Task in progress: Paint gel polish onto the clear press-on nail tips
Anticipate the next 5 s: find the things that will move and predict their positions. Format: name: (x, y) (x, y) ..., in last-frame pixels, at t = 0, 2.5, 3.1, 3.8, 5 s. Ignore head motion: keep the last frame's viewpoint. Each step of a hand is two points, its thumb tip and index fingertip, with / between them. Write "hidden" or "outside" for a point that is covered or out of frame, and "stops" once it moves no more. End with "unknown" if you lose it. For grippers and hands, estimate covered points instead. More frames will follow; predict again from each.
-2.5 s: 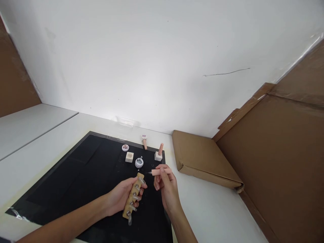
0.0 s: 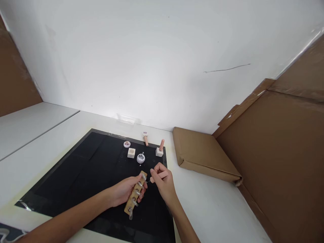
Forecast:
wooden nail stand with clear tips: (136, 193) (132, 182) (128, 165) (130, 165) (133, 170)
pink-handled gel polish brush: (158, 176) hidden (155, 172) (157, 173) (151, 177)
left hand: (144, 170)/(146, 187) (134, 164)/(142, 170) (120, 153)/(127, 150) (121, 155)/(127, 151) (126, 156)/(133, 155)

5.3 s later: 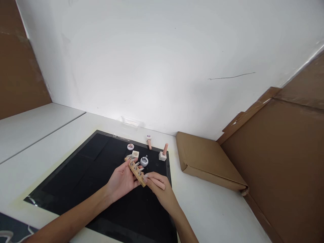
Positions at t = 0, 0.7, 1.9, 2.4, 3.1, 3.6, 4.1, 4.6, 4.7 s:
wooden nail stand with clear tips: (136, 173) (136, 171) (140, 179) (140, 182) stops
pink-handled gel polish brush: (155, 182) (157, 180) (164, 188) (160, 188) (159, 186) (159, 186) stops
left hand: (131, 159)/(138, 159) (140, 177)/(139, 157) (145, 196)/(142, 165) (147, 198)/(143, 169) (147, 194)/(142, 168) (146, 194)/(144, 169) (145, 194)/(144, 172) stops
right hand: (144, 177)/(142, 180) (145, 174)/(145, 177) (157, 177)/(156, 193) (153, 176)/(152, 198) (151, 175)/(152, 197) (151, 176)/(152, 195) (149, 176)/(150, 193) stops

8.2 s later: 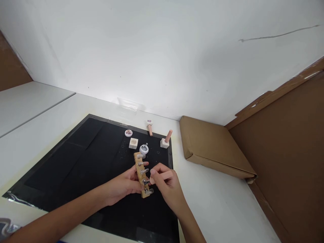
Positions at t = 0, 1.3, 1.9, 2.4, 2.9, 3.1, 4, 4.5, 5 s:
pink-handled gel polish brush: (159, 178) (161, 175) (163, 174) (166, 172) (163, 174) (161, 175) (158, 174) stops
left hand: (145, 190)/(149, 164) (144, 187)/(148, 163) (144, 188)/(149, 166) (144, 174)/(149, 169) (145, 173)/(151, 173) (146, 172)/(151, 173) stops
right hand: (150, 168)/(150, 185) (153, 165)/(155, 182) (155, 163)/(157, 179) (159, 161)/(158, 180) (155, 163)/(155, 182) (152, 164)/(152, 181) (151, 165)/(148, 183) (149, 166)/(148, 180) (149, 166)/(148, 179)

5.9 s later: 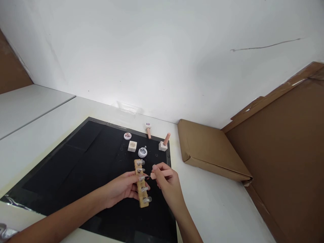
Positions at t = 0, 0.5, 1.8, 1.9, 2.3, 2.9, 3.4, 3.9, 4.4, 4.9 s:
pink-handled gel polish brush: (159, 174) (163, 174) (153, 173) (153, 173) (155, 173) (158, 171) (159, 170) (160, 171) (155, 175) (156, 174)
right hand: (152, 164)/(152, 178) (156, 162)/(153, 179) (147, 172)/(146, 178) (147, 171)/(146, 178) (149, 169)/(149, 179) (152, 166)/(151, 177) (154, 164)/(154, 175) (156, 166)/(154, 176) (148, 173)/(149, 182) (150, 169)/(151, 181)

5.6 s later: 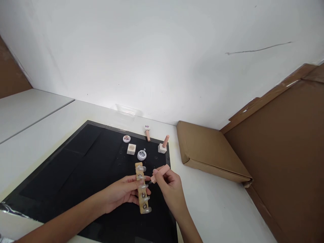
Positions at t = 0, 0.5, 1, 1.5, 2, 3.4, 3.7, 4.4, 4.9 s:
wooden nail stand with clear tips: (142, 188) (141, 187) (141, 186) (140, 185) (136, 189) (140, 193) (139, 194) stops
left hand: (145, 180)/(151, 180) (143, 178)/(149, 179) (138, 171)/(148, 179) (137, 168)/(147, 179) (137, 173)/(147, 183) (141, 173)/(146, 181) (140, 169)/(147, 180) (139, 171)/(145, 177) (136, 170)/(145, 179)
right hand: (153, 167)/(155, 182) (158, 164)/(157, 177) (158, 166)/(155, 175) (156, 167)/(154, 174) (155, 169)/(153, 173) (152, 169)/(150, 175) stops

